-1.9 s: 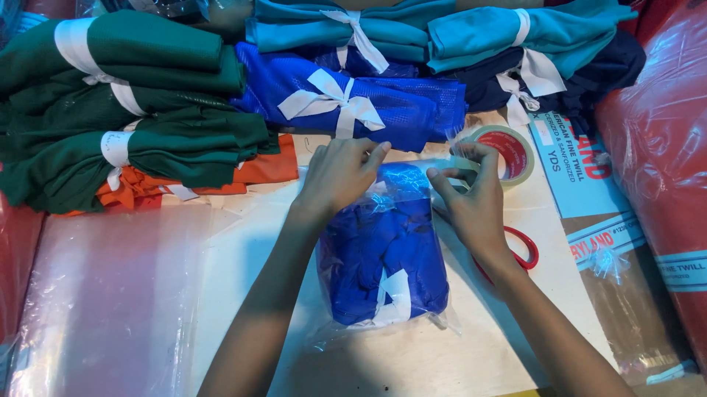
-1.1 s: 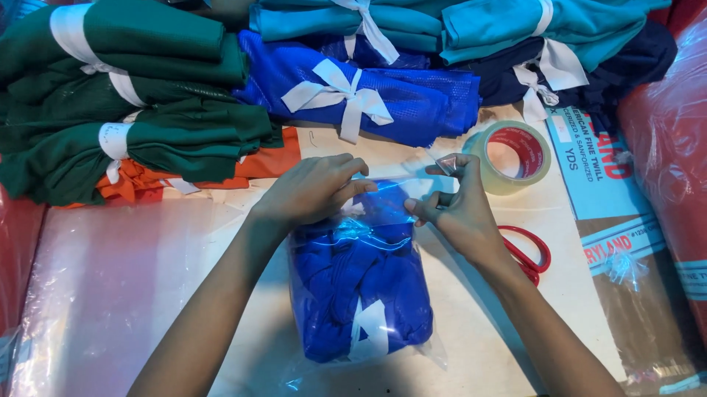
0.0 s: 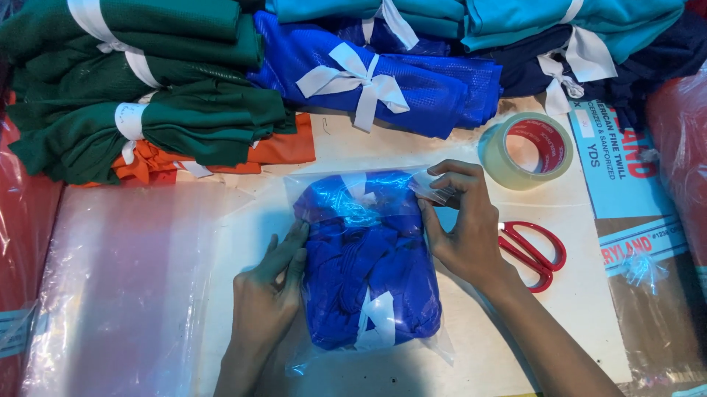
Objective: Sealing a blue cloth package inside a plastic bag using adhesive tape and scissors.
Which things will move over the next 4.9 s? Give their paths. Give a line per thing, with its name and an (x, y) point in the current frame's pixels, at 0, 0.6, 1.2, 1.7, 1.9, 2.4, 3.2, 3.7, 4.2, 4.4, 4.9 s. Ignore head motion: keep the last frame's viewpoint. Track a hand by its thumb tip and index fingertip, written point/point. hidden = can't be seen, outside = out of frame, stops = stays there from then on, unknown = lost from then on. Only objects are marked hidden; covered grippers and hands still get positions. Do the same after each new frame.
blue cloth bundle in clear plastic bag: (368, 260) (369, 263) (365, 265) (364, 264) (354, 258) (355, 256) (355, 272) stops
left hand: (305, 259)/(301, 224) (323, 216)/(313, 210) (298, 220)/(307, 235) (309, 223)/(301, 238) (307, 214)/(300, 223) (412, 212)/(424, 208) (389, 198)/(402, 202) (392, 202)/(406, 201) (394, 212)/(407, 200) stops
right hand: (416, 201)/(438, 178) (424, 202)/(440, 185) (420, 202)/(436, 184) (422, 201)/(441, 182) (438, 197)/(452, 176) (431, 205)/(462, 156) (404, 205)/(406, 224) (402, 205)/(404, 224) (399, 210)/(406, 222) (416, 209)/(424, 222) (417, 223)/(424, 220)

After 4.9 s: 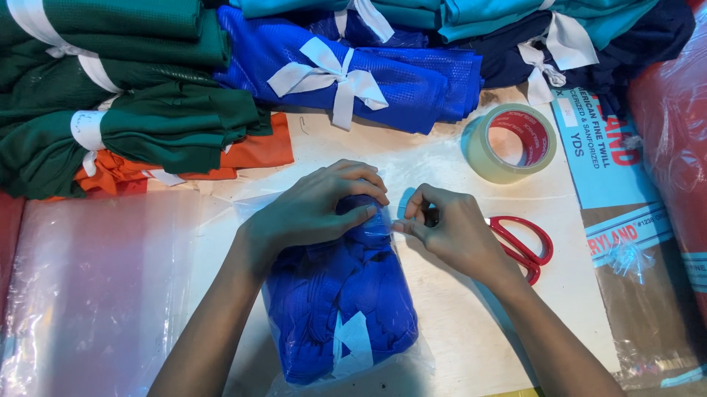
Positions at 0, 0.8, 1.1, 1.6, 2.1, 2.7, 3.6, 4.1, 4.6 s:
blue cloth bundle in clear plastic bag: (338, 281) (340, 283) (339, 282) (338, 281) (359, 248) (366, 231) (369, 237) (365, 230) (366, 231)
left hand: (377, 211)/(389, 206) (384, 234)/(387, 206) (379, 248)/(386, 206) (379, 198)/(392, 179) (258, 112)/(265, 76) (355, 206)/(306, 153) (347, 211)/(319, 157) (292, 165)/(319, 171) (296, 163)/(321, 168)
right hand: (401, 226)/(408, 222) (407, 236)/(398, 245) (404, 252)/(397, 265) (384, 217)/(381, 207) (411, 210)/(399, 175) (389, 207)/(399, 166) (386, 214)/(405, 175) (398, 199)/(397, 164) (413, 203)/(401, 167)

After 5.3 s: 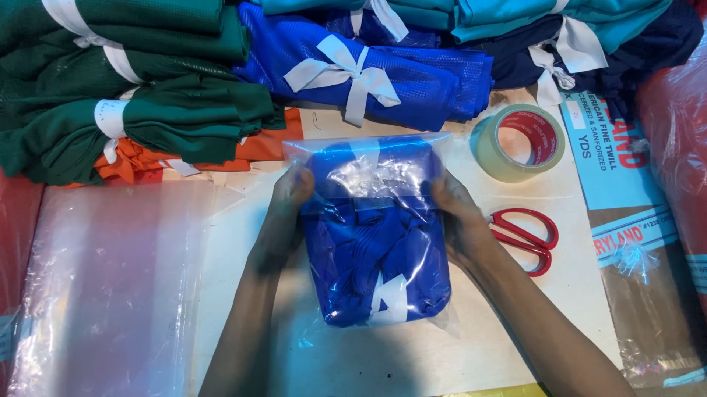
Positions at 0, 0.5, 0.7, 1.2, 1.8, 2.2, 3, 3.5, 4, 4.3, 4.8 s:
blue cloth bundle in clear plastic bag: (373, 232) (376, 240) (378, 239) (376, 240) (374, 237) (373, 237) (407, 230) (353, 220) (357, 222) (359, 222) (371, 237)
left hand: (316, 162)/(327, 163) (359, 202)/(338, 168) (363, 204)/(335, 165) (339, 197)/(336, 165) (299, 170)/(324, 169) (334, 223)/(325, 156) (306, 195)/(343, 179) (226, 147)/(273, 142) (334, 188)/(332, 148) (335, 188)/(329, 148) (375, 207)/(362, 157)
right hand: (428, 176)/(403, 154) (393, 202)/(408, 174) (390, 205)/(409, 176) (400, 202)/(404, 171) (454, 162)/(411, 154) (413, 216)/(404, 164) (437, 210)/(420, 198) (394, 214)/(441, 161) (376, 245)/(380, 179) (376, 242)/(383, 171) (366, 252)/(387, 182)

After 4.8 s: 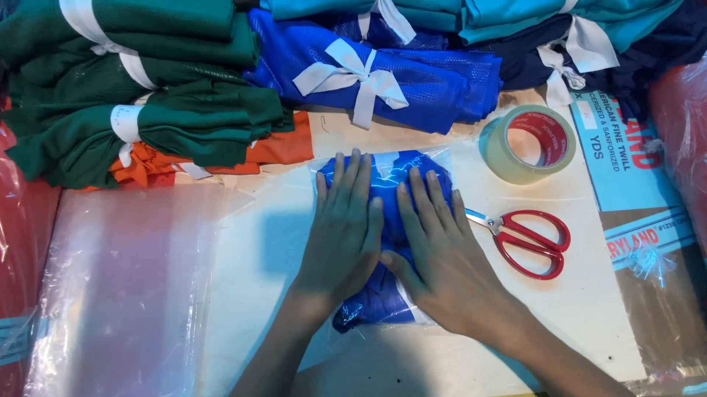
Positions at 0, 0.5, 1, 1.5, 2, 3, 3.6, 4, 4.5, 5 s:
blue cloth bundle in clear plastic bag: (382, 238) (386, 239) (385, 239) (393, 240) (386, 241) (398, 248) (399, 250) (401, 249) (398, 261) (399, 273)
left hand: (386, 208)/(372, 159) (381, 212)/(369, 167) (381, 216)/(373, 172) (338, 163)/(316, 164) (294, 180)/(351, 174) (367, 186)/(365, 191) (351, 193)/(364, 192) (362, 190)/(367, 194) (320, 169)/(342, 205) (317, 178)/(346, 205)
right hand: (377, 253)/(397, 183) (375, 252)/(392, 186) (376, 252)/(390, 190) (444, 165)/(467, 149) (450, 165)/(460, 133) (432, 185)/(435, 177) (442, 182)/(445, 162) (435, 183)/(433, 176) (443, 169)/(430, 178) (473, 158)/(447, 174)

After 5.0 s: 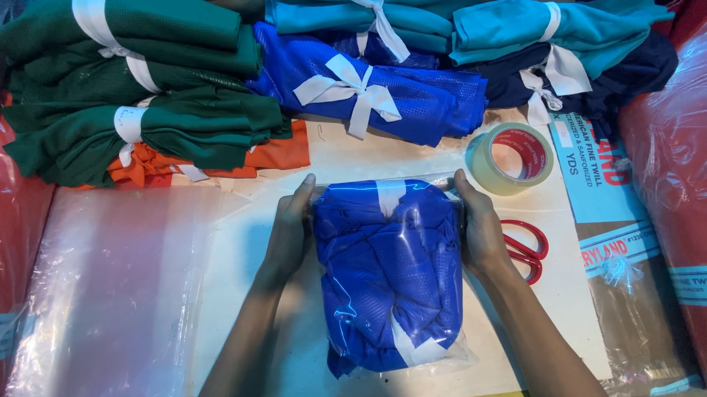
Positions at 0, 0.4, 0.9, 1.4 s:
left hand: (315, 182)/(341, 208) (307, 173)/(328, 222) (317, 181)/(311, 208) (317, 178)/(324, 197)
right hand: (461, 167)/(437, 182) (457, 171)/(442, 205) (468, 158)/(455, 201) (467, 157)/(452, 197)

